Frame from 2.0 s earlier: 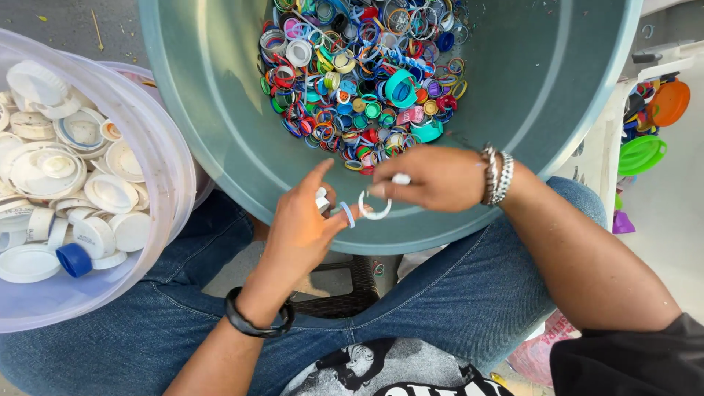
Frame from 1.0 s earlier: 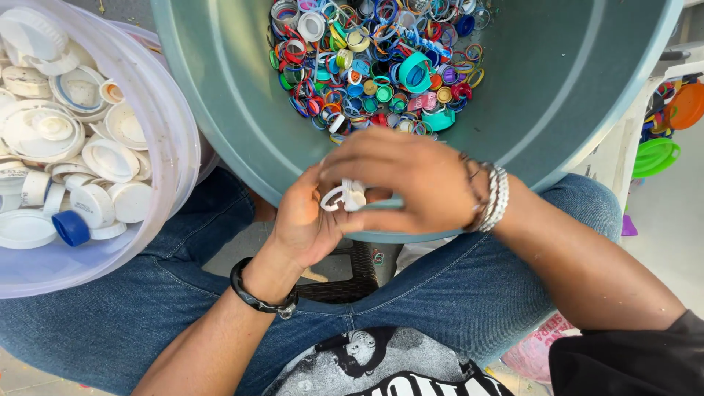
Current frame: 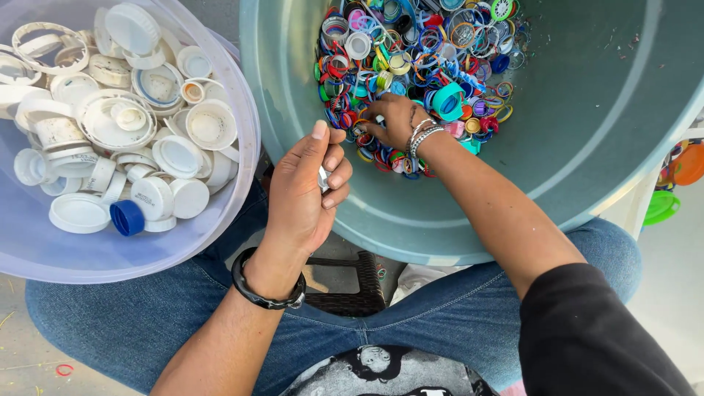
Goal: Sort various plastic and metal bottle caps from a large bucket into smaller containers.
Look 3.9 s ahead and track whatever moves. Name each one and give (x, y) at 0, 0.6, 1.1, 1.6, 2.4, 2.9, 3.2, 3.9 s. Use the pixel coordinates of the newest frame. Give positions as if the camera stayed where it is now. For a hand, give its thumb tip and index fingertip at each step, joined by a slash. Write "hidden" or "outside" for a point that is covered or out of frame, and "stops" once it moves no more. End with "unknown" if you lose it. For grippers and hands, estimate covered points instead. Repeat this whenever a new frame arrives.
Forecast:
handful of small white caps: (323, 178) (325, 175) (343, 169) (377, 203) (345, 183) (357, 192) (358, 202) (369, 193)
round white bottle cap: hidden hidden hidden hidden hidden (471, 114) (498, 129) (483, 146)
left hand: (317, 131)/(342, 142) (318, 128)/(343, 137) (369, 151)/(373, 143) (415, 192)/(408, 162) (342, 145)/(363, 157) (355, 152)/(394, 152) (353, 155)/(394, 188) (390, 170)/(393, 157)
right hand: (368, 132)/(366, 123) (363, 143)/(363, 129) (384, 155)/(384, 149) (418, 161)/(416, 171) (394, 109)/(390, 99) (433, 124)/(440, 112) (462, 128)/(475, 123) (438, 161)/(441, 156)

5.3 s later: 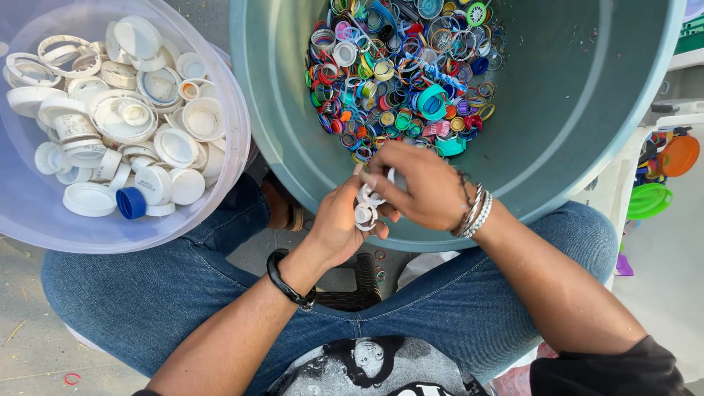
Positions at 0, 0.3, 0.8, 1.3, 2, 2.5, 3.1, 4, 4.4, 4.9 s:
handful of small white caps: (366, 211) (357, 211) (351, 201) (355, 198) (367, 208) (366, 193) (340, 176) (364, 213) (368, 207) (369, 207)
round white bottle cap: (380, 185) (366, 191) (363, 182) (366, 181) (376, 191) (383, 165) (361, 166) (376, 196) stops
tangled blue and orange rings: hidden hidden hidden (415, 122) (411, 188) (407, 156) hidden hidden hidden hidden
flat white plastic lid: hidden hidden hidden (414, 110) (385, 174) (385, 142) (349, 195) (367, 216) stops
left hand: (358, 170)/(386, 181) (348, 164)/(383, 170) (346, 154)/(383, 170) (355, 155)/(383, 160) (380, 179)/(390, 185) (385, 174)/(393, 177) (360, 157)/(353, 175) (376, 180)/(395, 187) (379, 184)/(393, 189) (383, 185)/(398, 190)
right hand: (368, 185)/(374, 178) (386, 115)/(386, 103) (397, 74)/(399, 51) (427, 130)/(418, 98) (416, 186)/(402, 177) (417, 158)/(408, 146) (361, 55)/(358, 39) (410, 109)/(427, 112) (356, 84)/(364, 95) (318, 82)/(315, 68)

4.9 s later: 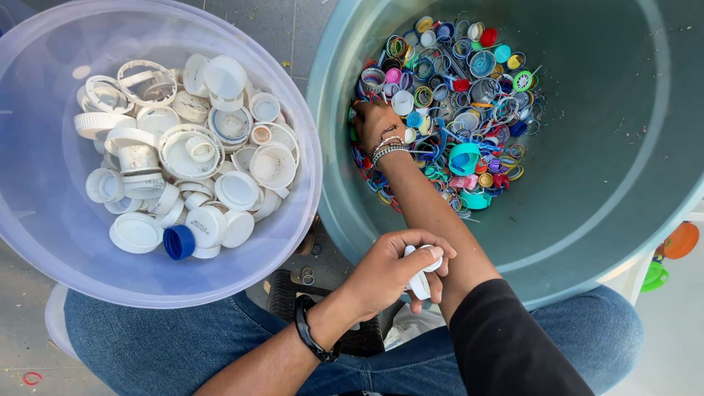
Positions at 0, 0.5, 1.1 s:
right hand: (356, 118)/(355, 103) (460, 103)/(463, 100) (495, 143)/(490, 138)

